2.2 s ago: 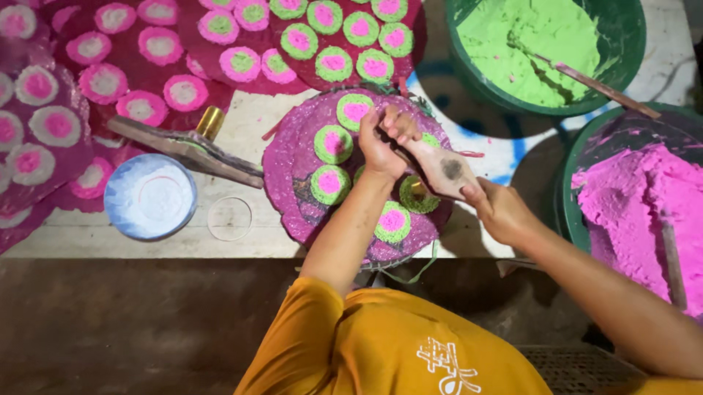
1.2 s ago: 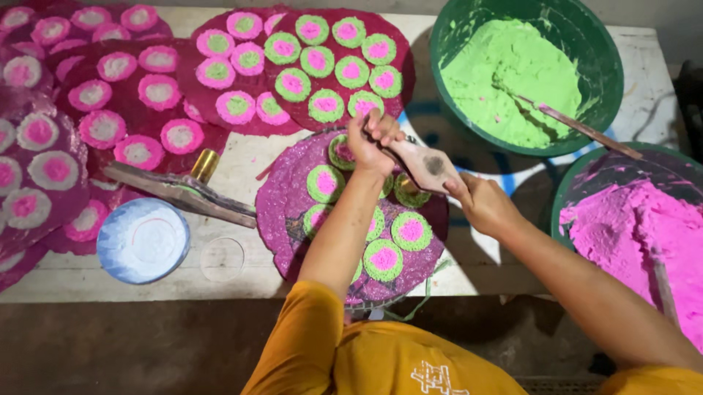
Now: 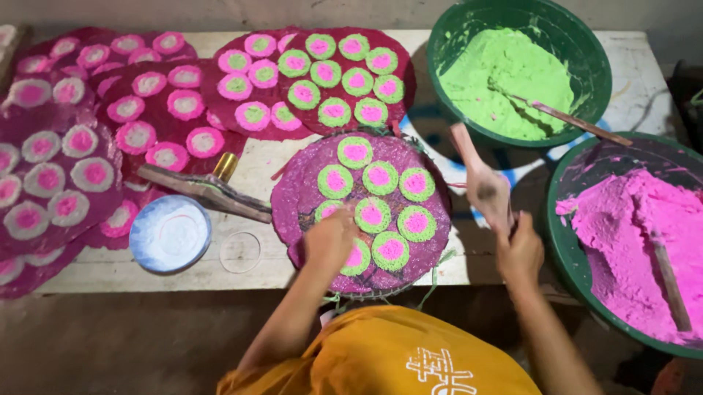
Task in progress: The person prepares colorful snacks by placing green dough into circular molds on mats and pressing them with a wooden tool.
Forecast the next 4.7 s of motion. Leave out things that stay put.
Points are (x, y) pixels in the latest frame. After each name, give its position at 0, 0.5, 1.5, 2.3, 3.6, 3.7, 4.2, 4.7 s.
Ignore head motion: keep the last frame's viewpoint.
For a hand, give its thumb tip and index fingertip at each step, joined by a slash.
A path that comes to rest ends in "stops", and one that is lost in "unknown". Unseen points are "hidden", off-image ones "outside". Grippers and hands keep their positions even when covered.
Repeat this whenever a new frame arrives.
wooden press for pink dough: (485, 187) (485, 216) stops
wooden press for green dough: (208, 191) (208, 191) (214, 189) (488, 196) (472, 196) (476, 198) (463, 210) (463, 210)
small blue bowl of white powder: (170, 234) (170, 234) (151, 252) (155, 261) stops
thin white ring mold: (241, 251) (241, 251) (241, 251) (252, 243) hidden hidden (253, 255) (253, 255)
left hand: (349, 222)/(355, 209) (251, 247)/(237, 231) (137, 281)/(124, 267) (253, 228)/(247, 213) (298, 202)/(295, 192) (302, 201)/(299, 192) (309, 186)/(304, 181) (293, 191)/(290, 186)
right hand: (494, 219)/(515, 212) (480, 252)/(507, 250) (235, 219)/(242, 190) (481, 237)/(515, 209) (468, 231)/(486, 201) (466, 231)/(488, 203) (438, 187)/(435, 177) (420, 170)/(423, 169)

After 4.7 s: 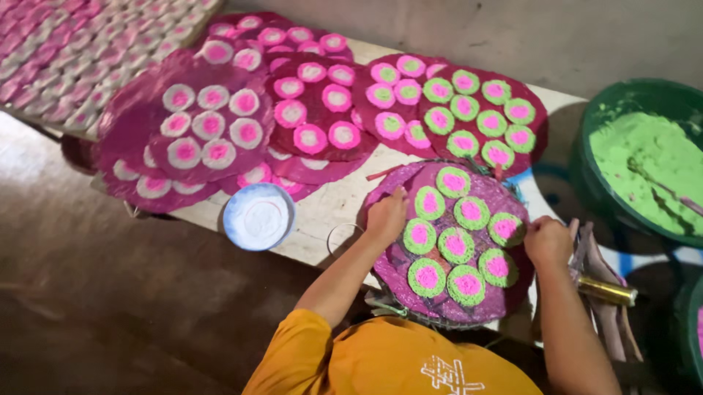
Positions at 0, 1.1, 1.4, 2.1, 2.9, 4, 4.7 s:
wooden press for green dough: (576, 281) (576, 281) (576, 281) (576, 281) (559, 269) (560, 253) (479, 322)
small blue bowl of white powder: (259, 217) (259, 217) (255, 229) (243, 219) (249, 204) stops
thin white ring mold: (346, 241) (346, 241) (346, 241) (346, 241) (414, 254) (438, 255) (436, 257)
translucent purple sheet with nine green and pink snacks: (453, 241) (328, 175) (334, 166) stops
left hand: (405, 202)/(402, 196) (251, 165)/(248, 160) (234, 233)/(222, 224) (296, 240)/(293, 226) (413, 273)/(416, 270) (452, 271)/(459, 260) (470, 342)/(484, 324)
right hand: (532, 223)/(536, 223) (408, 144)/(406, 129) (482, 207)/(483, 198) (485, 263)/(495, 238) (588, 312)/(624, 300) (571, 283)/(565, 280) (544, 384)/(546, 323)

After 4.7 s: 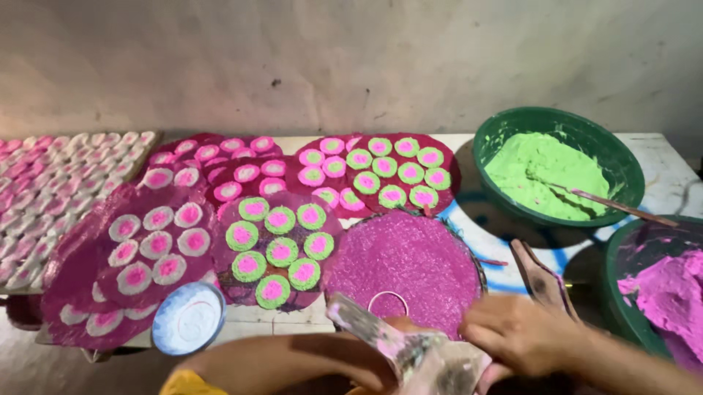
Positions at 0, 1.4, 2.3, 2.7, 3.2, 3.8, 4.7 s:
wooden press for green dough: (423, 357) (372, 266) (461, 163) (420, 201) (395, 256) (326, 238) (378, 278)
wooden spatula with green dough: (601, 201) (576, 190) (527, 180) (516, 188) (478, 235) (413, 275) (451, 272)
left hand: (422, 381)/(432, 358) (397, 286)/(398, 286) (480, 167)/(475, 168) (433, 198)/(424, 172) (412, 259)/(395, 234) (344, 243)/(309, 209) (379, 286)/(379, 263)
right hand: outside/(465, 337) (595, 193)/(595, 194) (544, 185)/(530, 177) (550, 188)/(533, 192) (462, 260)/(435, 252) (425, 284)/(410, 264) (427, 291)/(406, 275)

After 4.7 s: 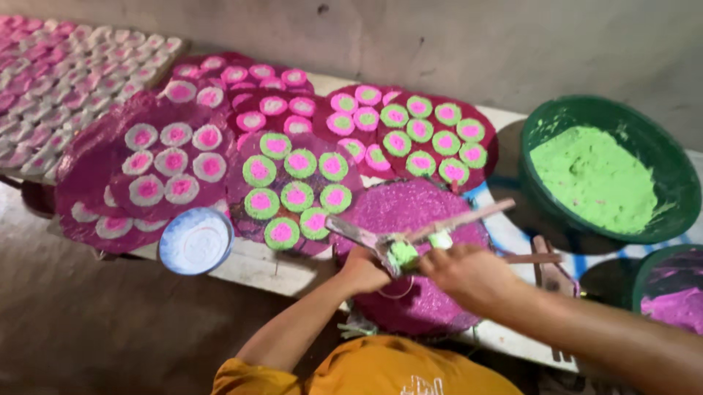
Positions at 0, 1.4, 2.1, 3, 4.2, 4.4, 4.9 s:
wooden press for green dough: (398, 247) (377, 203) (383, 178) (403, 291) (431, 284) (418, 294) (394, 263)
wooden spatula with green dough: (483, 259) (431, 245) (568, 201) (593, 211) stops
left hand: (398, 255)/(402, 232) (386, 212)/(372, 175) (394, 198)/(391, 189) (407, 308)/(407, 291) (366, 243)/(377, 229) (335, 234)/(370, 217) (314, 224)/(331, 223)
right hand: (450, 271)/(431, 250) (432, 261)/(427, 236) (562, 224)/(564, 199) (437, 308)/(443, 281) (482, 308)/(443, 316) (465, 303)/(444, 338) (428, 266)/(440, 303)

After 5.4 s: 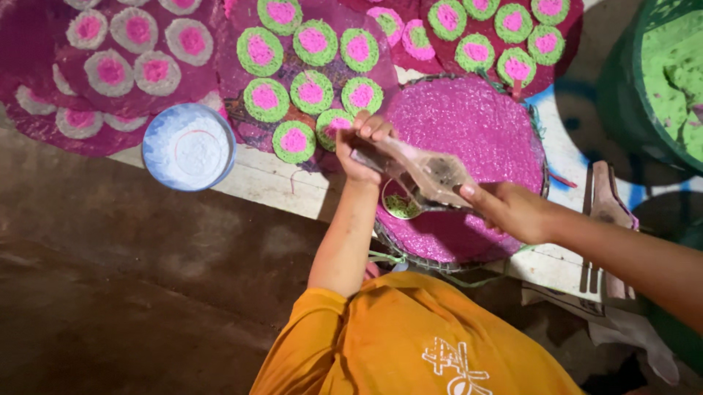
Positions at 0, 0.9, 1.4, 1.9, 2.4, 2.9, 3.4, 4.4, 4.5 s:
wooden press for green dough: (426, 178) (492, 178) (561, 171) (564, 182) (537, 168) (449, 199) (423, 169) (454, 167) (471, 168)
thin white ring mold: (403, 199) (401, 200) (404, 174) (399, 157) (418, 177) (416, 182) stops
left hand: (341, 128)/(355, 129) (408, 175)/(404, 140) (404, 206)/(395, 136) (363, 182)/(349, 163) (389, 207)/(400, 178) (356, 129)/(409, 117) (341, 113)/(361, 125) (383, 121)/(403, 120) (396, 140)/(406, 124)
right hand: (463, 190)/(480, 221) (540, 194)/(515, 220) (619, 217)/(526, 212) (614, 225)/(535, 208) (586, 208)/(513, 204) (493, 196)/(473, 229) (453, 176)/(468, 208) (496, 179)/(499, 207) (516, 184)/(514, 213)

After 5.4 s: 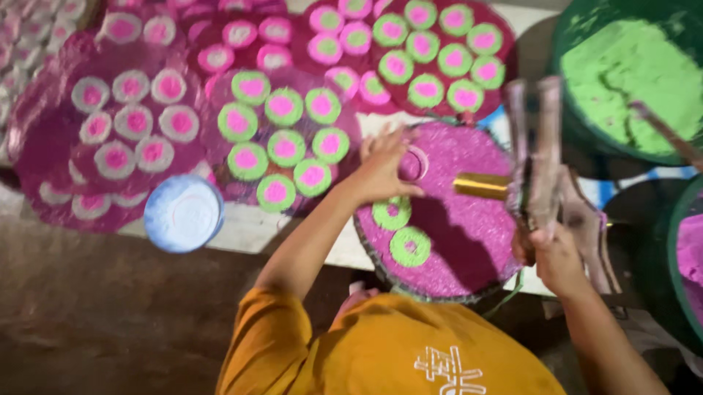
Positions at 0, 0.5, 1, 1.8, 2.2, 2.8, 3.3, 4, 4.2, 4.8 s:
wooden press for green dough: (529, 184) (479, 304) (467, 273) (412, 182) (401, 205) (392, 205) (400, 179) (435, 170) (429, 169) (372, 123)
thin white ring mold: (410, 163) (405, 150) stops
wooden spatula with green dough: (662, 129) (662, 129) (662, 129) (661, 81) (684, 20) (624, 51) (599, 77) (584, 169) (539, 176) (454, 203)
left hand: (423, 203)/(420, 128) (452, 308)/(472, 293) (425, 267)/(445, 254) (422, 205)/(424, 202) (412, 212)/(411, 211) (410, 215)/(409, 213) (416, 196)/(414, 191) (447, 172)/(444, 142) (442, 179)/(439, 160) (386, 128)/(363, 88)
right hand: (541, 232)/(523, 238) (544, 337)/(550, 290) (602, 345)/(623, 329) (665, 86)/(650, 81) (685, 24)/(678, 27) (627, 61)/(619, 59) (602, 87)/(592, 75) (580, 180)/(554, 162) (512, 193)/(477, 171) (455, 213)/(448, 181)

